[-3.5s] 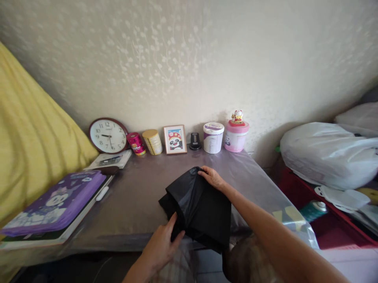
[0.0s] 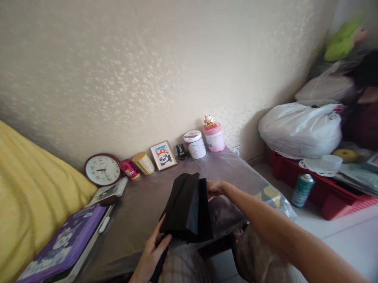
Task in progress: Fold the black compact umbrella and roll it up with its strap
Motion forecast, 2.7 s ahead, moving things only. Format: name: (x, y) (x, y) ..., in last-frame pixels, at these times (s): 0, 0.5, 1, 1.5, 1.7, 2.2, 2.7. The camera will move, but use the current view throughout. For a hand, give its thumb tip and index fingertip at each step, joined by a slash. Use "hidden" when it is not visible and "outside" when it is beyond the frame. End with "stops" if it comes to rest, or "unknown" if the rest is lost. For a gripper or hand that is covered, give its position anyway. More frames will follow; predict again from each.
black compact umbrella: (187, 208) (187, 210) (186, 211) (189, 213) (189, 214) (187, 215) (187, 217)
left hand: (171, 233)/(164, 218) (171, 234)/(165, 220) (172, 234)/(166, 217) (176, 236)/(170, 217) (177, 237)/(172, 219) (179, 241)/(174, 226) (178, 239)/(162, 220)
right hand: (207, 188)/(205, 191) (205, 175)/(202, 174) (200, 189)/(193, 191) (186, 182)/(185, 184) (182, 180)/(180, 181) (172, 187)/(172, 187) (173, 191)/(174, 192)

